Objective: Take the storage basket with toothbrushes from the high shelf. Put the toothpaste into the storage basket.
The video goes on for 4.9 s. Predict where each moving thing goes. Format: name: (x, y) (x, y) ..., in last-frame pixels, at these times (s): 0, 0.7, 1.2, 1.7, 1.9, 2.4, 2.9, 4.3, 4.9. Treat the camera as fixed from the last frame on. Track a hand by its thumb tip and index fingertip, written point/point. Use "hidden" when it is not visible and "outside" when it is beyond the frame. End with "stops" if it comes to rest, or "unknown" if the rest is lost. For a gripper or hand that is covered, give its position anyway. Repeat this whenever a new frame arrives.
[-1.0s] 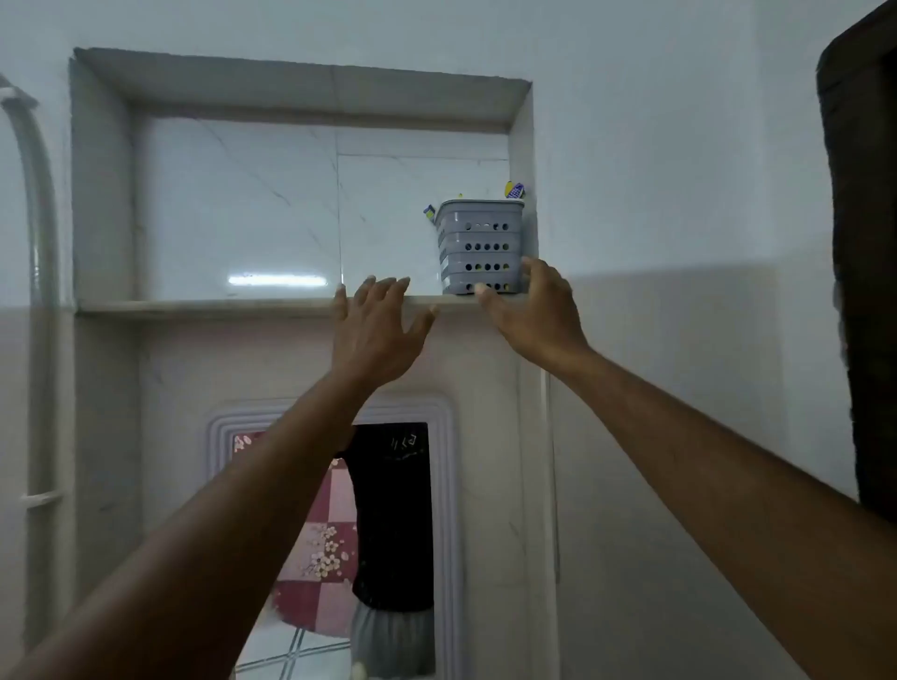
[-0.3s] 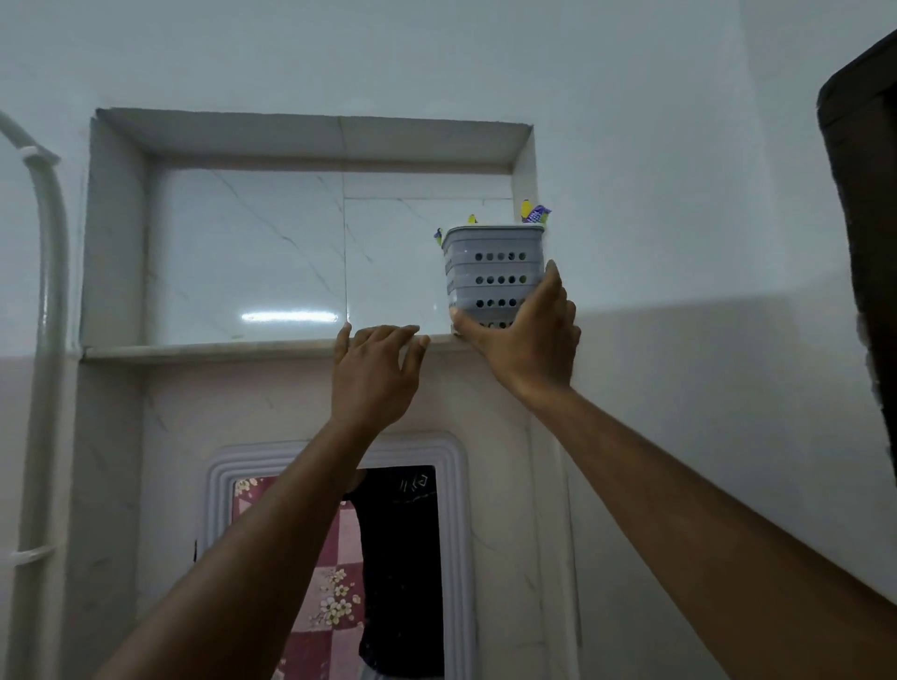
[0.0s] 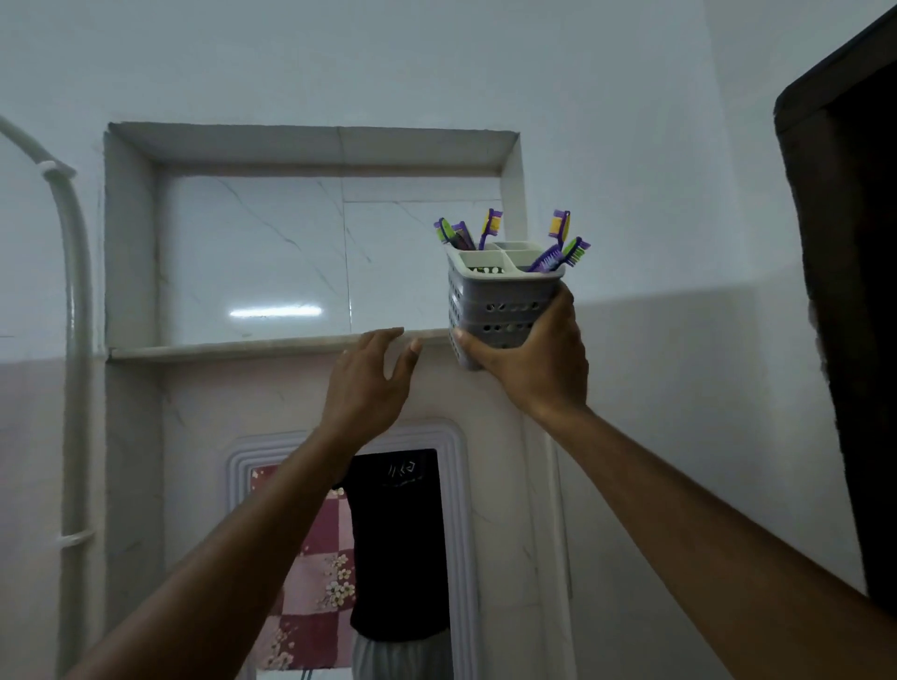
gray perforated toothbrush basket: (502, 304) outside outside outside outside outside outside outside outside
left hand: (416, 343)/(400, 329) outside/(341, 653) outside outside outside outside outside outside outside
right hand: (456, 335)/(549, 281) outside/(518, 643) outside outside outside outside outside outside outside

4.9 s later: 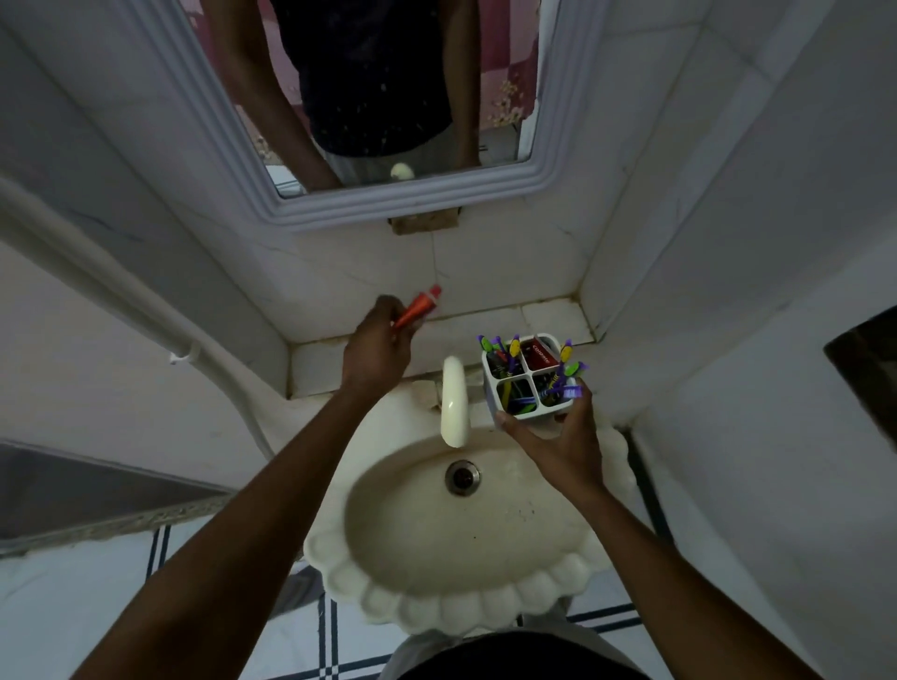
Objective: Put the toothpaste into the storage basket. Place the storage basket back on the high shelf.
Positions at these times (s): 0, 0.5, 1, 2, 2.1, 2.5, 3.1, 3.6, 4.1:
gray perforated toothbrush basket: (528, 381) (542, 384) (545, 385) (545, 386) (544, 387) (531, 384) (607, 275) hidden hidden
orange-red toothpaste tube: (413, 310) (509, 371) (532, 391) (522, 389) (521, 389) (514, 376) stops
left hand: (416, 319)/(402, 312) (497, 356)/(498, 348) (528, 377)/(520, 357) (507, 361)/(505, 368) (510, 357)/(508, 360) (478, 351)/(453, 329) (480, 230)/(440, 190) outside unknown
right hand: (496, 418)/(564, 373) (501, 419)/(566, 375) (504, 418)/(567, 375) (504, 420)/(571, 377) (502, 421)/(572, 377) (493, 414)/(567, 362) (544, 280)/(672, 202) unknown

